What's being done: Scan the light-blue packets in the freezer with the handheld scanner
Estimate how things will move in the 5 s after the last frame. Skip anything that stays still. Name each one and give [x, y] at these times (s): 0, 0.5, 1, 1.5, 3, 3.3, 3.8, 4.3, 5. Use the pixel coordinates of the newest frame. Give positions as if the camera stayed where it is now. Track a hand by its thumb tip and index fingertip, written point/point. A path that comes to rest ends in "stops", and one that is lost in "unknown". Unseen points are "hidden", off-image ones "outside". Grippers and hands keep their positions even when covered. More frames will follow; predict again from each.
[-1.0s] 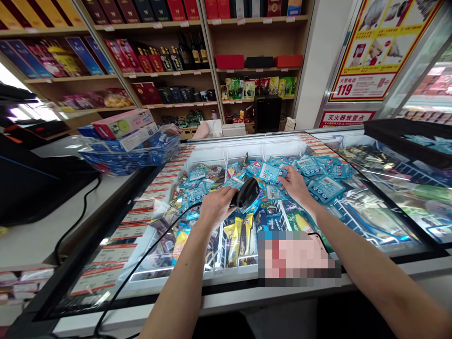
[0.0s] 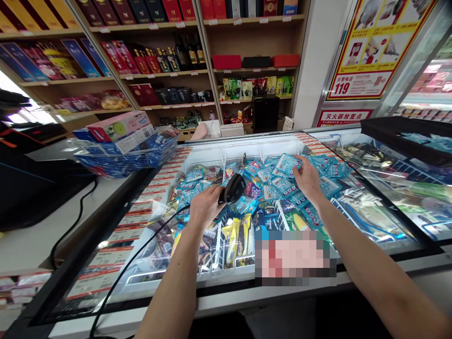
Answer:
black handheld barcode scanner: [233, 189] [222, 184] [207, 180] [205, 180] [217, 182] [227, 186] [235, 192] [237, 192] [239, 194]
light-blue packet: hidden hidden hidden [247, 173] [259, 171] [267, 169] [265, 171] stops
left hand: [224, 200]/[225, 190] [215, 196]/[214, 187] [205, 192]/[200, 186] [205, 192]/[198, 186] [212, 195]/[210, 186] [221, 198]/[219, 189] [227, 203]/[226, 193] [228, 205]/[227, 195] [229, 206]/[229, 196]
right hand: [296, 167]/[297, 158] [287, 174]/[286, 170] [291, 173]/[287, 169] [249, 188]/[241, 182] [264, 167]/[271, 170] [276, 168]/[278, 167] [273, 173]/[275, 169] stops

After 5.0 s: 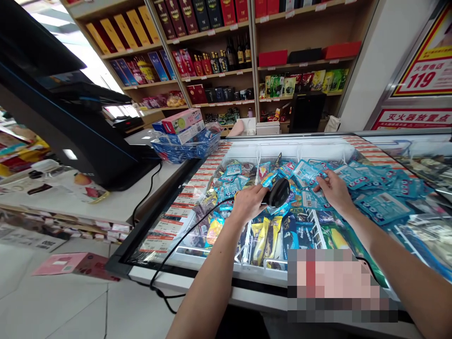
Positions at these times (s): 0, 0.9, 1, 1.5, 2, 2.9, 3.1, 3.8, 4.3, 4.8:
black handheld barcode scanner: [278, 193] [279, 193] [279, 193] [280, 194] [270, 188] [238, 171] [240, 171] [248, 174] [273, 188] [278, 191]
light-blue packet: [307, 173] [303, 176] [304, 175] [304, 175] [328, 176] hidden hidden hidden hidden hidden
light-blue packet: hidden hidden hidden hidden hidden [258, 193] [263, 193] [283, 193] [302, 174] [300, 175]
left hand: [267, 203]/[268, 194] [267, 204]/[268, 194] [268, 204]/[268, 194] [268, 204]/[269, 194] [261, 200]/[261, 190] [238, 183]/[233, 179] [240, 184]/[233, 179] [245, 187]/[240, 179] [262, 199]/[264, 188] [267, 201]/[269, 191]
right hand: [317, 178]/[318, 174] [315, 180]/[314, 174] [315, 181]/[314, 175] [315, 180]/[315, 175] [341, 174]/[341, 168] [267, 202]/[256, 196] [273, 200]/[267, 197] [280, 195]/[279, 180] [311, 178]/[314, 175] [311, 179]/[312, 176]

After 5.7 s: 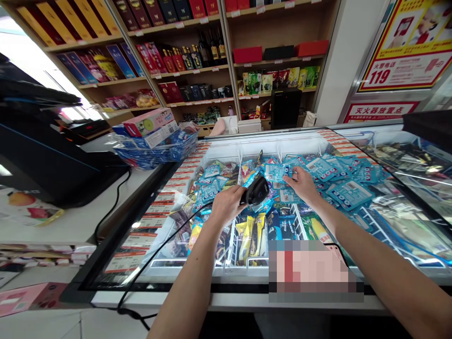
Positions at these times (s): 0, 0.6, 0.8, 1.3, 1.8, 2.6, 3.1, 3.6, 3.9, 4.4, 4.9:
black handheld barcode scanner: [256, 190] [237, 181] [235, 180] [227, 176] [214, 181] [215, 182] [221, 183] [246, 188] [249, 182] [248, 188] [257, 190]
light-blue packet: [276, 172] [308, 167] [310, 169] [310, 174] [310, 174] [310, 174] [310, 174] hidden hidden hidden hidden
light-blue packet: hidden [230, 207] [230, 207] [230, 207] [230, 207] [243, 203] [262, 196] [285, 177] [287, 179] [292, 170] [287, 176]
left hand: [246, 202]/[246, 192] [230, 194]/[229, 185] [228, 193]/[226, 184] [221, 190]/[217, 180] [208, 195]/[204, 187] [209, 196]/[206, 188] [213, 198]/[212, 188] [235, 201]/[237, 190] [239, 193]/[240, 183] [238, 199]/[240, 189] [245, 201]/[246, 193]
right hand: [284, 177]/[288, 173] [318, 164]/[326, 156] [322, 165]/[330, 159] [327, 155]/[323, 158] [271, 194]/[268, 195] [250, 205]/[250, 199] [259, 194]/[264, 188] [289, 177]/[289, 173] [300, 170]/[298, 160] [295, 175]/[302, 155] [295, 174]/[293, 164]

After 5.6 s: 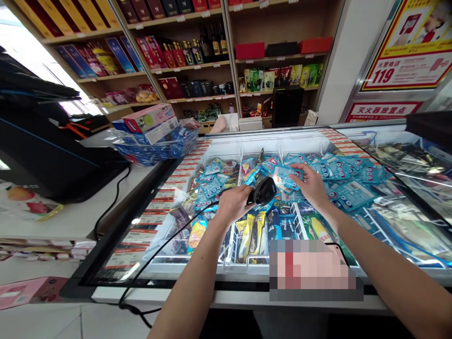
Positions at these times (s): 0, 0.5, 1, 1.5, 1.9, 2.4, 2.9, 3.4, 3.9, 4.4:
black handheld barcode scanner: [263, 191] [264, 192] [265, 192] [257, 187] [229, 174] [194, 173] [196, 176] [243, 189] [245, 190] [249, 188]
light-blue packet: [285, 178] [284, 176] [285, 178] [292, 175] [300, 175] [286, 184] stops
left hand: [253, 202]/[253, 193] [254, 203]/[253, 195] [254, 203]/[254, 194] [246, 199]/[247, 189] [224, 187]/[220, 178] [194, 188]/[185, 182] [197, 190]/[189, 184] [234, 202]/[234, 191] [236, 202]/[237, 191] [244, 206]/[245, 182]
right hand: [293, 174]/[292, 167] [295, 175]/[295, 168] [294, 175]/[293, 168] [298, 174]/[298, 167] [308, 174]/[306, 170] [295, 177]/[292, 173] [270, 209]/[266, 204] [294, 269]/[277, 233] [292, 264]/[280, 232] [294, 266]/[280, 231]

